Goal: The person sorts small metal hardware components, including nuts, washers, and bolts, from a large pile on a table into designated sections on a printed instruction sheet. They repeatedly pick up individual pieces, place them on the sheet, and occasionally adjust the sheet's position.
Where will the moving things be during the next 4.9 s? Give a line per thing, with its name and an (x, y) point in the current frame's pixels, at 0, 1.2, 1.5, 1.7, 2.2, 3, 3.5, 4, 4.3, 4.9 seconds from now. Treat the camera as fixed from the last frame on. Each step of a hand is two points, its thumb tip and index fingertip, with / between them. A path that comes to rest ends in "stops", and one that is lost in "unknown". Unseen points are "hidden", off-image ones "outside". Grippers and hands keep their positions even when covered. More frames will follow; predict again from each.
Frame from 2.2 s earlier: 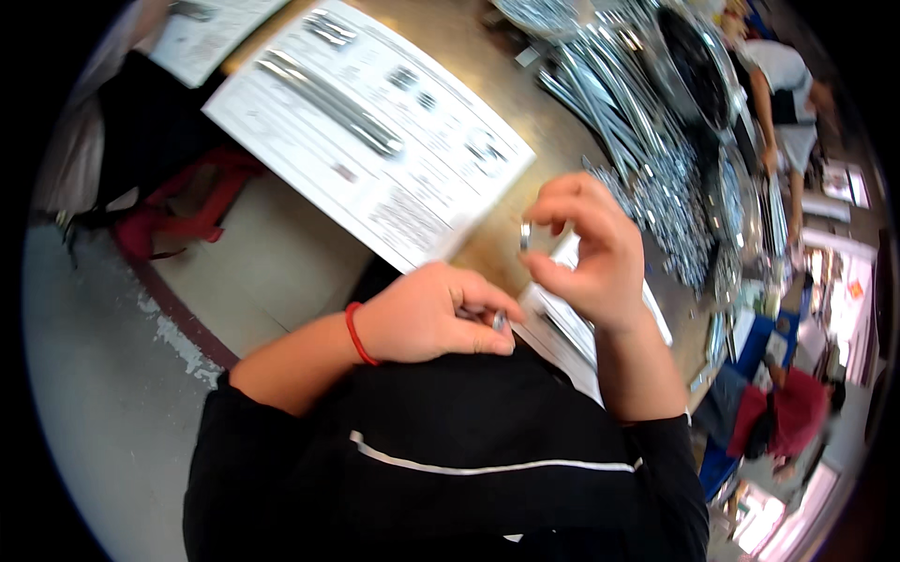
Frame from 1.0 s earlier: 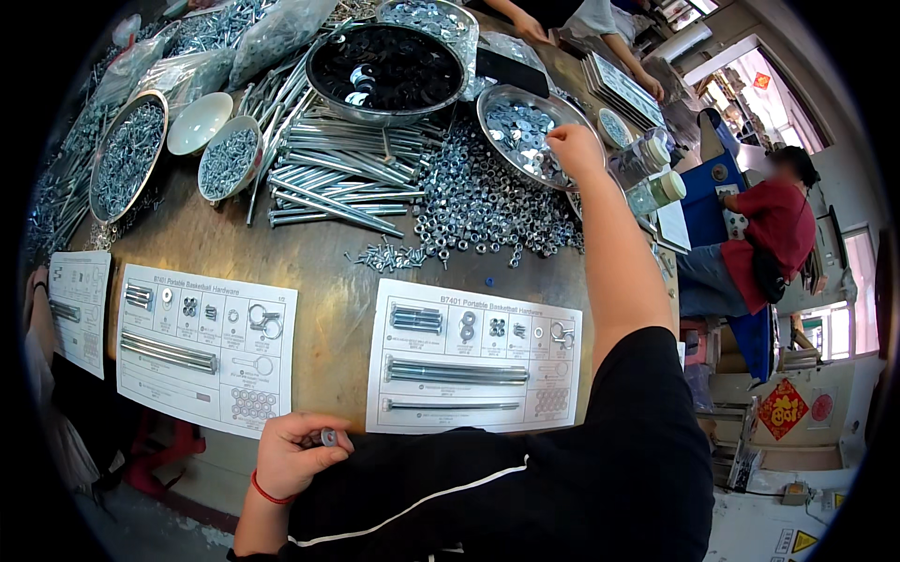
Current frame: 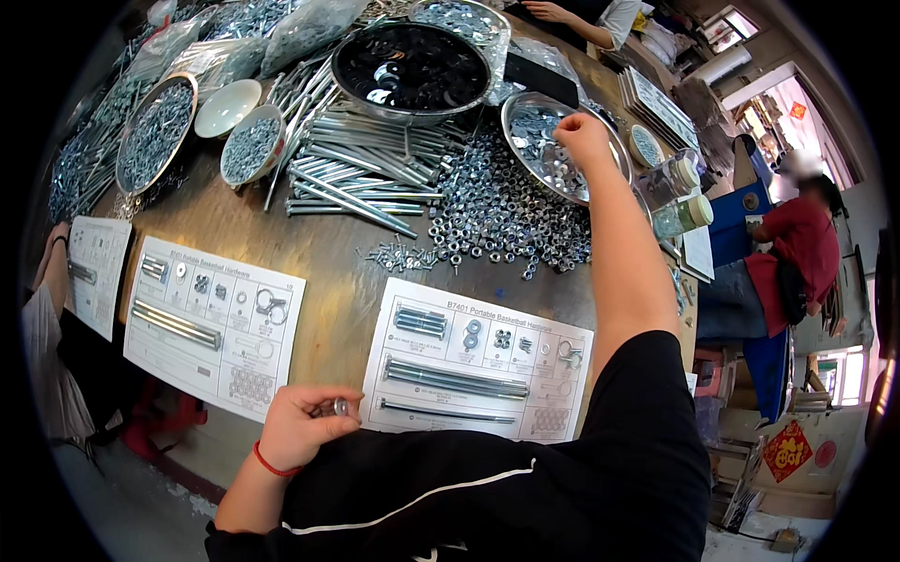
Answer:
small stack of flat washers: (340, 407) (215, 391) (183, 288) (187, 277) hidden hidden hidden hidden hidden hidden
metal pin with pull ring: hidden hidden hidden hidden hidden hidden (618, 230) (580, 356) (555, 386) (554, 389)
left hand: (355, 421)/(359, 394) (216, 392)/(236, 384) (225, 402)/(238, 374) (227, 419)/(234, 388) (229, 420)/(231, 379) (369, 367)/(360, 331) (376, 359)/(359, 316) (531, 382)/(534, 354) (535, 391)/(528, 386) (513, 304)/(504, 283)
right hand: (552, 134)/(558, 132) (228, 397)/(196, 388) (189, 291)/(183, 286) (190, 281)/(185, 276) (225, 271)/(202, 242) (553, 412)/(569, 392) (622, 233)/(618, 230) (596, 346)/(600, 350) (564, 386)/(567, 381) (571, 347)/(578, 329)

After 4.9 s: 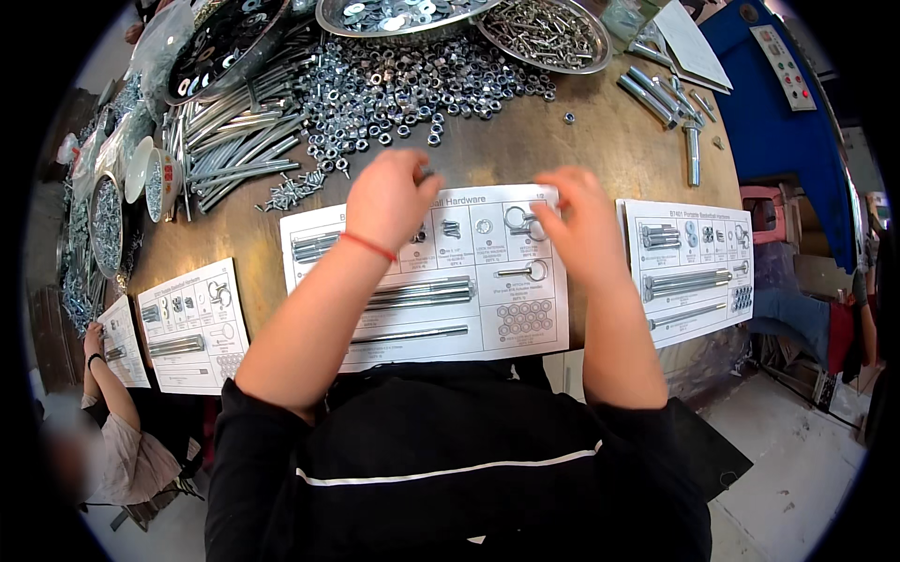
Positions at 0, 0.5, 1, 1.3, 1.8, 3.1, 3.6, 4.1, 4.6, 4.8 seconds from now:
small bunch of hex nuts: hidden (462, 140) (467, 148) (455, 156) (514, 299) (514, 310) stops
small bunch of hex nuts: hidden (504, 134) (486, 115) (478, 151) (538, 290) (543, 306) stops
small bunch of hex nuts: hidden hidden hidden hidden hidden (398, 138) (461, 185) (519, 318) (517, 311) (511, 317)
small bunch of hex nuts: hidden hidden hidden hidden hidden (460, 123) (523, 200) (544, 320) (539, 311) (537, 316)
left hand: (438, 180)/(423, 162) (463, 148)/(459, 133) (464, 157)/(460, 141) (453, 166)/(450, 153) (504, 311)/(514, 296) (402, 137)/(399, 138) (468, 195)/(461, 179) (515, 335)/(521, 307) (515, 327)/(516, 299) (511, 314)/(508, 269)
right hand: (535, 209)/(537, 182) (506, 138)/(501, 126) (486, 131)/(485, 113) (481, 157)/(472, 143) (540, 294)/(535, 279) (456, 136)/(457, 116) (520, 212)/(524, 195) (544, 330)/(544, 306) (540, 322)/(536, 302) (551, 316)/(549, 281)

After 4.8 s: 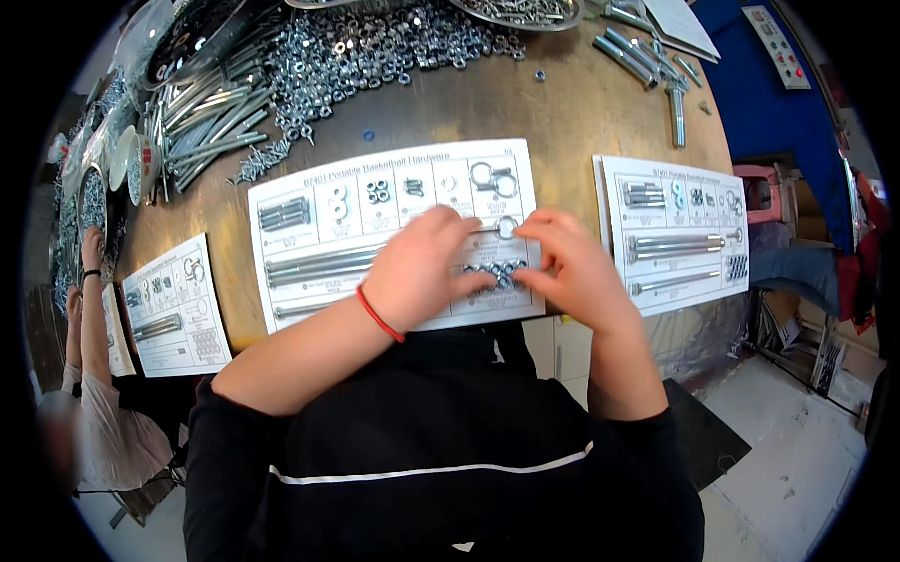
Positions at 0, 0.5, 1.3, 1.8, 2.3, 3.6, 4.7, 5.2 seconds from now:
small bunch of hex nuts: hidden (437, 81) (414, 125) (423, 121) (438, 122) (482, 306) (483, 291) (483, 291)
small bunch of hex nuts: hidden (469, 76) (487, 105) (449, 114) (484, 120) (505, 300) (517, 287) (518, 284)
left hand: (480, 275)/(474, 226) (445, 91)/(432, 74) (419, 142)/(422, 115) (428, 130)/(421, 116) (437, 132)/(434, 120) (474, 317)/(478, 300) (429, 301)/(413, 253) (512, 294)/(520, 252)
right hand: (523, 276)/(520, 238) (472, 84)/(474, 64) (492, 103)/(493, 102) (457, 119)/(446, 103) (493, 122)/(494, 115) (514, 311)/(508, 300) (513, 295)/(531, 267) (527, 295)/(533, 274)

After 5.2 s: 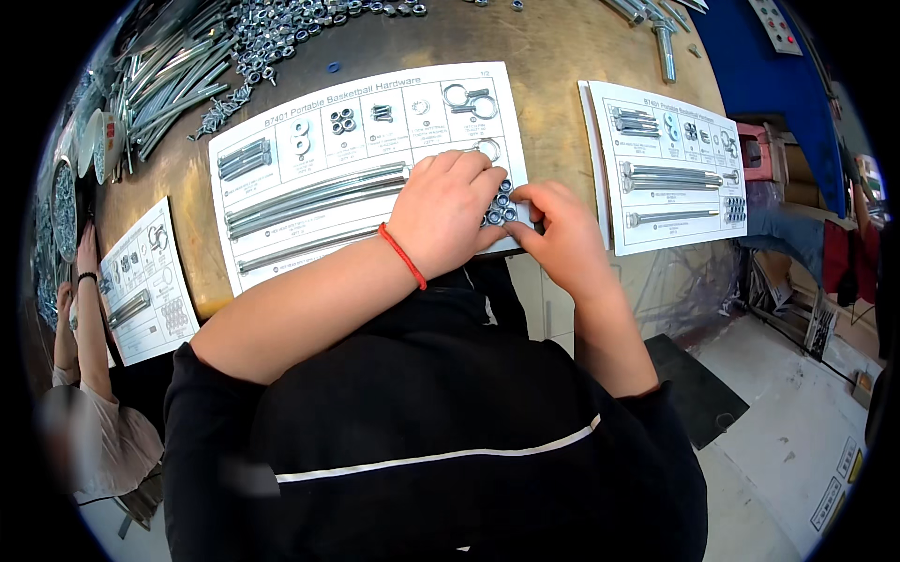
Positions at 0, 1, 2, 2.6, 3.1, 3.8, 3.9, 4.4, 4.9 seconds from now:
printed hardware sheet with bolts: (371, 174) (372, 186) (451, 160) (665, 178) (662, 179) (664, 187) stops
printed hardware sheet with bolts: (145, 287) (145, 287) (145, 287) (145, 287) (145, 287) (177, 274) (189, 269) (169, 286) (193, 268)
left hand: (496, 226)/(502, 178) (228, 245)/(198, 224) (246, 186)/(265, 158) (582, 176)/(581, 162) (603, 175)/(597, 161) (139, 356)/(142, 362) (142, 355)/(145, 347) (136, 364)/(136, 360) (148, 360)/(147, 361)
right hand: (513, 229)/(518, 204) (532, 214)/(550, 169) (651, 195)/(658, 171) (773, 198)/(770, 193) (758, 195)/(753, 191) (279, 174)/(255, 141) (221, 205)/(211, 172) (200, 204)/(198, 170) (211, 165)/(220, 146)

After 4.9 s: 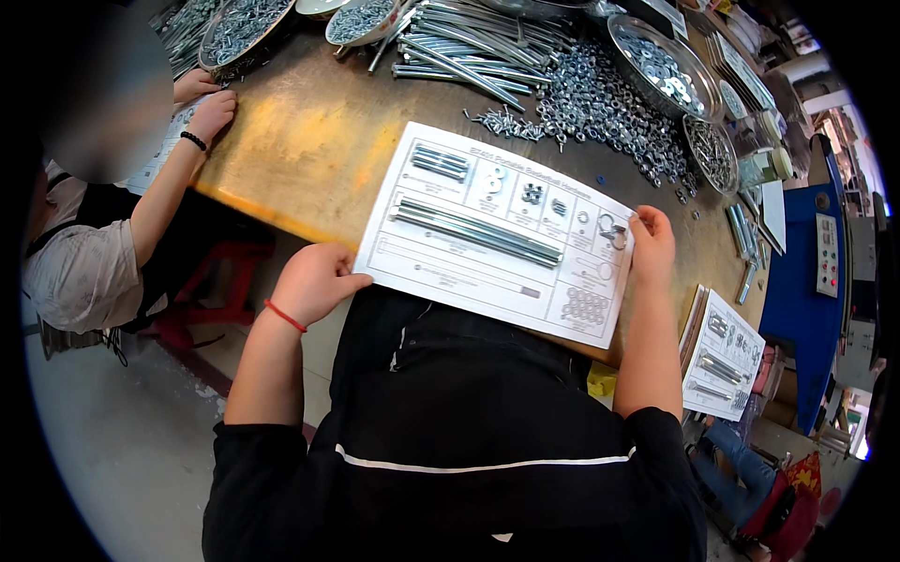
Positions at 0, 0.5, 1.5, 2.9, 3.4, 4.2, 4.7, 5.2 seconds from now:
printed hardware sheet with bolts: (495, 233) (531, 234) (559, 250) stops
metal pin with pull ring: hidden hidden hidden (717, 152) (750, 204) (643, 285) stops
long thin steel bolt: hidden hidden (512, 271) (558, 288) stops
left hand: (366, 282)/(347, 279) (412, 276)/(385, 270) (456, 269)/(463, 251) (404, 210)/(398, 202) (408, 205)/(406, 200) (519, 277)/(524, 266) (634, 183)/(632, 166) (661, 179)/(653, 170)
right hand: (632, 217)/(637, 210) (595, 142)/(602, 130) (553, 300)/(558, 289) (714, 156)/(714, 151) (759, 202)/(761, 207) (637, 294)/(646, 286) (670, 211)/(678, 198) (677, 190)/(678, 188)

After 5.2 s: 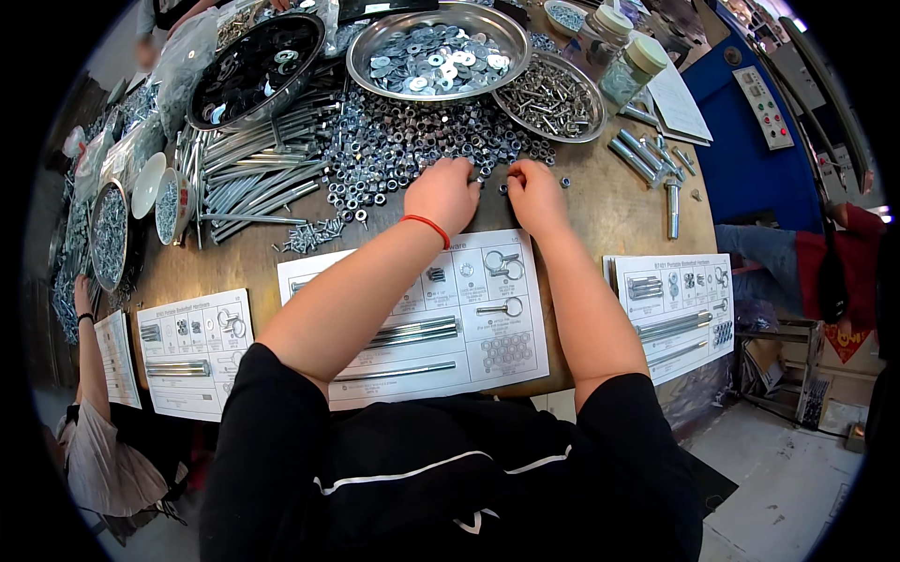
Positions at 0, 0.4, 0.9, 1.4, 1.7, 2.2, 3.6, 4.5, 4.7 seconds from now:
small bunch of hex nuts: (475, 181) (468, 194) (451, 198) (450, 197) (462, 210) (496, 339) stops
small bunch of hex nuts: (506, 185) (505, 181) (484, 185) (483, 195) (492, 202) (507, 336) (514, 336) stops
small bunch of hex nuts: hidden hidden hidden hidden hidden hidden (491, 181) (526, 171) (533, 171)
left hand: (475, 186)/(465, 181) (464, 195)/(445, 196) (456, 220)/(445, 214) (452, 210)/(448, 189) (470, 218)/(468, 203) (490, 348)/(491, 334) (499, 193)/(497, 175) (526, 175)/(520, 166) (533, 179)/(528, 166)
right hand: (508, 178)/(511, 173) (510, 185)/(511, 168) (482, 196)/(481, 178) (487, 205)/(480, 189) (495, 212)/(492, 197) (516, 344)/(507, 331) (546, 211)/(550, 202) stops

